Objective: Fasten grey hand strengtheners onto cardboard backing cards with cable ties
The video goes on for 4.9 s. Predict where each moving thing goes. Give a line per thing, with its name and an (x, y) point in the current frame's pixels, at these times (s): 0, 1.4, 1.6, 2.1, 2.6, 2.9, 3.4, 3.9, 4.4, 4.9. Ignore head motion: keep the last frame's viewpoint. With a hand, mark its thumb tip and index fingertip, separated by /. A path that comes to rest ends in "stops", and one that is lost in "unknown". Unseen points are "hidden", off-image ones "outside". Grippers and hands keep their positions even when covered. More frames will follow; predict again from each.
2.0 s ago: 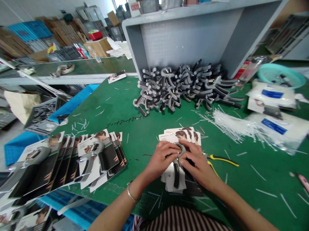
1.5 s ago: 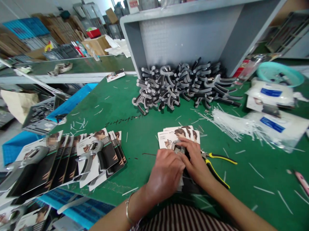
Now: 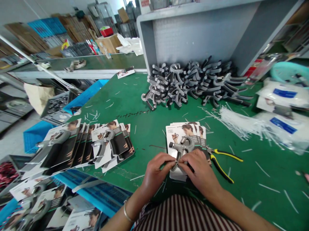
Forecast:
grey hand strengthener: (181, 149) (183, 150) (183, 150) (184, 149) (178, 152) (174, 151) (175, 150) (181, 151) (179, 148) (174, 144)
printed cardboard backing card: (178, 148) (179, 149) (180, 149) (184, 151) (180, 150) (175, 150) (175, 147) (184, 146) (181, 144) (174, 145)
yellow and black cutting pliers: (218, 157) (218, 157) (218, 157) (218, 157) (228, 166) (223, 173) (205, 180) (208, 168) (202, 158) (198, 174)
left hand: (174, 163)/(176, 161) (176, 170)/(178, 174) (178, 174)/(178, 160) (171, 162)/(167, 149) (170, 159)/(168, 152) (165, 156)/(160, 151) (168, 154)/(163, 145) (173, 155)/(170, 145) (172, 152)/(170, 143) (165, 142)/(165, 143)
right hand: (180, 163)/(181, 164) (183, 169)/(182, 171) (183, 170)/(182, 172) (216, 166)/(218, 154) (232, 170)/(222, 167) (229, 190)/(213, 174) (211, 195)/(197, 186) (210, 179)/(204, 180) (206, 169)/(205, 177) (200, 185)/(194, 183)

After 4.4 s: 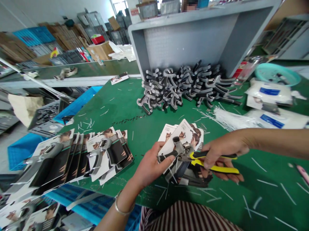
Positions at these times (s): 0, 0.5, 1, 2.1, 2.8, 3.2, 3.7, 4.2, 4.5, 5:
grey hand strengthener: (179, 152) (174, 148) (173, 131) (100, 147) stops
printed cardboard backing card: (181, 148) (174, 149) (176, 133) (103, 148) stops
yellow and black cutting pliers: (203, 160) (200, 177) (192, 177) (236, 158) (239, 161) stops
printed cardboard backing card: hidden hidden hidden (171, 151) (179, 150) (186, 153) (186, 155) (186, 155) (186, 155) (182, 158)
white cable tie: hidden hidden hidden hidden (218, 117) (217, 120) (211, 130) (183, 151) (183, 152) (197, 135)
left hand: (173, 156)/(169, 148) (164, 147)/(165, 147) (168, 144)/(167, 140) (97, 155)/(96, 149) (171, 144)/(166, 147) (179, 147)/(173, 149) (173, 148)/(170, 135) (180, 155)/(183, 155) (183, 155)/(184, 157) (167, 151)/(168, 148)
right hand: (207, 171)/(207, 179) (203, 189)/(196, 186) (200, 187)/(174, 187) (233, 165)/(240, 159) (218, 119)/(218, 121) (218, 121)/(215, 127) (210, 133)/(209, 134) (188, 149)/(186, 152) (188, 153)/(187, 153) (194, 137)/(194, 139)

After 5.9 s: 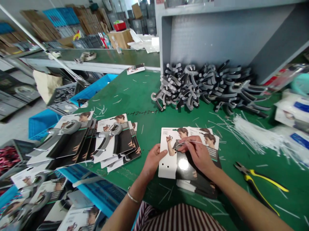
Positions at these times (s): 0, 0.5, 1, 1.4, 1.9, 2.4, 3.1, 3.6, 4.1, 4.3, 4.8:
printed cardboard backing card: (177, 154) (190, 186) (191, 189) (189, 150) (193, 150) (195, 150) (186, 144) (186, 140) (191, 153) (200, 156) (197, 160)
white cable tie: (187, 142) (212, 173) (206, 177) (199, 139) (198, 142) (195, 143) (186, 143) (188, 143) hidden hidden hidden
left hand: (168, 150)/(167, 146) (182, 164)/(183, 161) unknown
right hand: (187, 142)/(183, 143) (202, 174)/(199, 175) (196, 173)/(194, 176) (196, 140)/(194, 142) (199, 143)/(196, 143) (202, 144)/(193, 141) (191, 146)/(187, 144) (189, 144)/(190, 146) (228, 145)/(227, 144) (218, 143)/(217, 144) (254, 147)/(244, 138)

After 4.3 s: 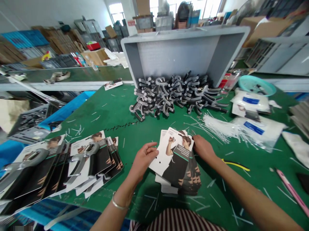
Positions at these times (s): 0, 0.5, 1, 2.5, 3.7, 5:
printed cardboard backing card: (172, 157) (171, 162) (167, 166) (160, 158) (160, 157) (157, 163)
white cable tie: hidden (205, 134) (156, 152) (155, 140) (152, 143) (144, 147)
left hand: (159, 153)/(157, 146) (155, 151)/(157, 147) (158, 156)/(161, 160) (141, 148)/(145, 148) (145, 156)/(149, 150) (144, 154)/(138, 146)
right hand: (193, 142)/(192, 143) (210, 140)/(204, 134) (164, 148)/(159, 146) (155, 137)/(154, 139) (156, 141)/(155, 142) (152, 152)/(147, 148)

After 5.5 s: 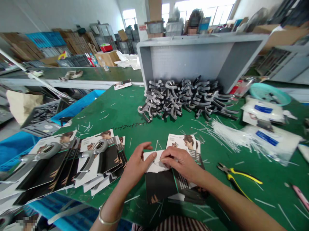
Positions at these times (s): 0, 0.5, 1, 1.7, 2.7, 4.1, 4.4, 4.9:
printed cardboard backing card: (167, 176) (180, 161) (181, 160) (181, 160) (181, 160) (181, 160) (179, 158) (179, 162)
grey hand strengthener: hidden hidden (210, 107) (181, 150) (179, 159) (179, 160) (178, 155) (178, 158)
white cable tie: hidden hidden hidden hidden (182, 151) (181, 154) (178, 158) hidden
white cable tie: (160, 160) (176, 174) (177, 172) (177, 172) hidden hidden hidden (174, 172)
left hand: (157, 155)/(153, 145) (170, 168)/(167, 162) (155, 157)/(150, 149) (172, 150)/(175, 145) (181, 153)/(183, 154) (184, 155)/(183, 157) (182, 177)/(182, 180) (171, 174)/(169, 173)
right hand: (162, 160)/(162, 163) (211, 116)/(210, 114) (217, 109)/(214, 117) (202, 159)/(197, 160) (183, 156)/(181, 158) (185, 156)/(183, 153) (184, 155)/(182, 155) (178, 175)/(177, 179)

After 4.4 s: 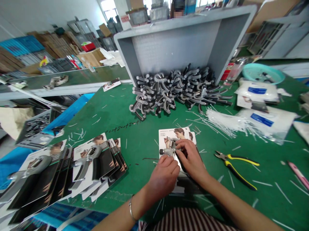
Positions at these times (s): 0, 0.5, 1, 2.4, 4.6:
yellow and black cutting pliers: (233, 163) (233, 163) (233, 163) (233, 163) (202, 179)
left hand: (179, 171)/(180, 174) (167, 169)/(166, 169) (164, 169)/(168, 169) (166, 166)/(167, 169) (168, 159)/(160, 147)
right hand: (179, 150)/(177, 149) (174, 170)/(174, 174) (170, 170)/(170, 172) (172, 167)/(174, 168) (208, 188)/(196, 185)

